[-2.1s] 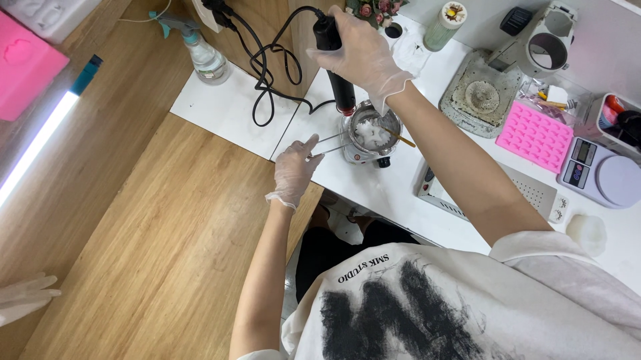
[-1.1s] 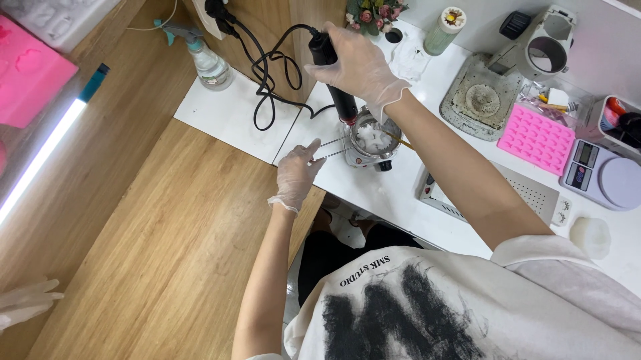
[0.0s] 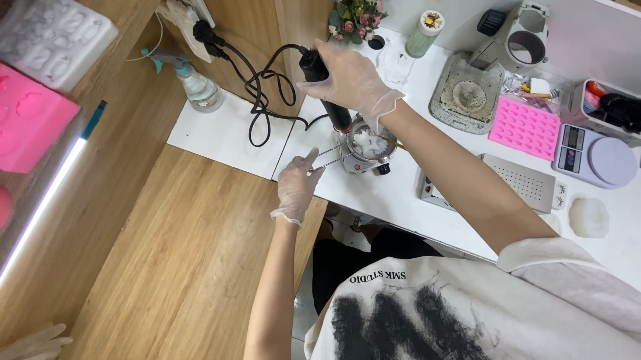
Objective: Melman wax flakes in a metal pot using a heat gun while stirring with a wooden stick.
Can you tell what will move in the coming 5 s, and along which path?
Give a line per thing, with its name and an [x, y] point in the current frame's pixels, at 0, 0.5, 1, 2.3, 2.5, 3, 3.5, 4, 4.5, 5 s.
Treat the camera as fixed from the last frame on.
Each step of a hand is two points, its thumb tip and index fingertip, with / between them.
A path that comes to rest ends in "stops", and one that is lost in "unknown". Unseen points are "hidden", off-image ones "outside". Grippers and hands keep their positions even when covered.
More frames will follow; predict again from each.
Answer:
black heat gun with red nozzle: [327, 90] [324, 93] [325, 99] [327, 107] [325, 108] [322, 114] [320, 116] [319, 119] [319, 123] [317, 128]
right hand: [303, 88]/[318, 46] [304, 93]/[314, 61] [302, 101]/[315, 73] [301, 110]/[309, 70] [300, 112]/[304, 70] [294, 121]/[298, 79] [294, 123]/[297, 83] [294, 129]/[293, 84] [297, 132]/[292, 88] [297, 139]/[287, 96]

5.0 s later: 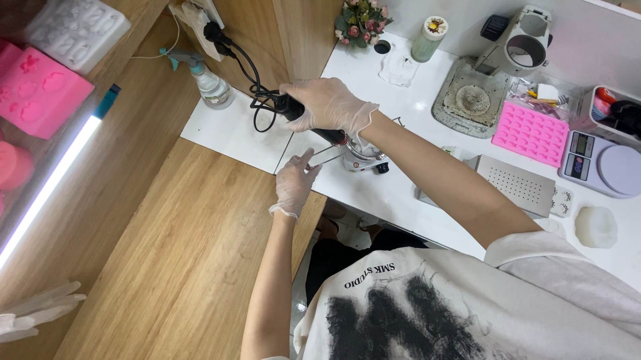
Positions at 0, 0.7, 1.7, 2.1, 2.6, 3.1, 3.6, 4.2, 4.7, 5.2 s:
black heat gun with red nozzle: [311, 121] [312, 119] [312, 126] [312, 132] [306, 144] stops
left hand: [320, 168]/[311, 150] [319, 169]/[311, 150] [318, 168]/[310, 150] [318, 169]/[309, 150] [317, 167]/[310, 155] stops
right hand: [291, 130]/[285, 91] [293, 129]/[287, 86] [291, 136]/[285, 100] [293, 143]/[282, 106] [295, 166]/[277, 128] [290, 168]/[269, 134] [292, 170]/[268, 137] [292, 169]/[268, 143] [294, 172]/[266, 145] [296, 166]/[268, 138]

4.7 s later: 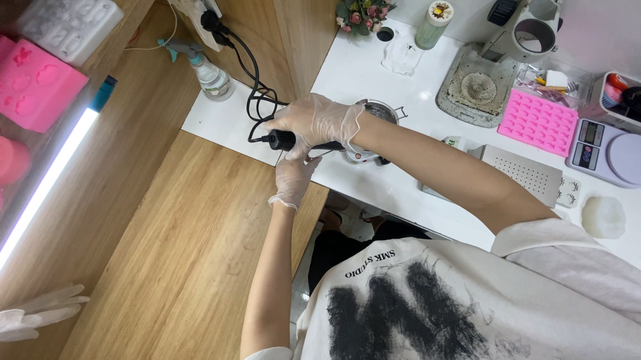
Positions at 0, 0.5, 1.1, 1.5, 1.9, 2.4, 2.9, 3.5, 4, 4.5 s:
black heat gun with red nozzle: [302, 142] [303, 137] [309, 107] [313, 95] [313, 98] [327, 85] [351, 73] [415, 80] [443, 95] [425, 173]
metal melting pot with wire handle: [374, 126] [374, 128] [371, 130] [371, 129] [370, 130] [370, 128] [369, 124] [371, 111] [371, 109] [367, 114]
left hand: [320, 160]/[311, 154] [319, 160]/[311, 150] [319, 163]/[311, 142] [320, 163]/[312, 142] [319, 163]/[311, 142] [319, 162]/[310, 144] [321, 163]/[313, 147] [326, 170]/[318, 156] [345, 159]/[347, 172] [356, 167]/[360, 181]
right hand: [294, 163]/[266, 135] [296, 157]/[268, 128] [297, 127]/[277, 87] [297, 112]/[289, 75] [296, 116]/[286, 74] [310, 100]/[306, 60] [332, 87]/[338, 47] [406, 64]/[425, 55] [432, 100]/[461, 83] [426, 188]/[451, 170]

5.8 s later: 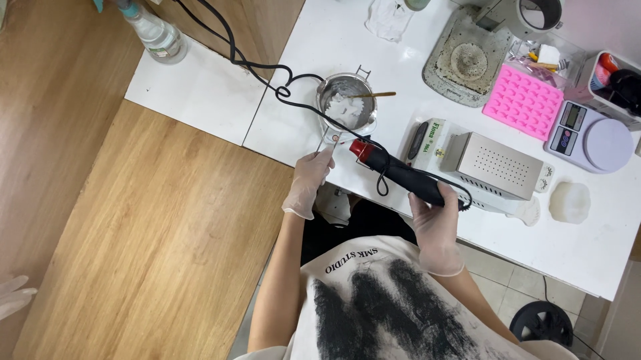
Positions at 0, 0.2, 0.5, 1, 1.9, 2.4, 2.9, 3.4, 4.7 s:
black heat gun with red nozzle: [403, 174] [422, 159] [406, 99] [377, 81] [346, 69] [345, 73] [344, 75] [343, 77] [341, 82]
metal melting pot with wire handle: [347, 103] [347, 104] [361, 108] stops
wooden stirring stick: [374, 95] [374, 95] hidden hidden [374, 93] [397, 104] [393, 135] [395, 134] [385, 112]
left hand: [331, 147]/[330, 166] [330, 152]/[331, 169] [319, 149]/[299, 145] [370, 99]/[363, 55] [364, 91]/[334, 57] [364, 93]/[337, 62] [362, 95]/[337, 65] [358, 97]/[334, 67] [357, 100]/[332, 71]
right hand: [441, 184]/[429, 188] [442, 169]/[459, 164] [412, 105]/[441, 82] [365, 97]/[386, 57] [381, 99]/[381, 95] [422, 104]/[421, 107] [418, 128]/[418, 134] [421, 130]/[422, 137] [409, 115]/[409, 114]

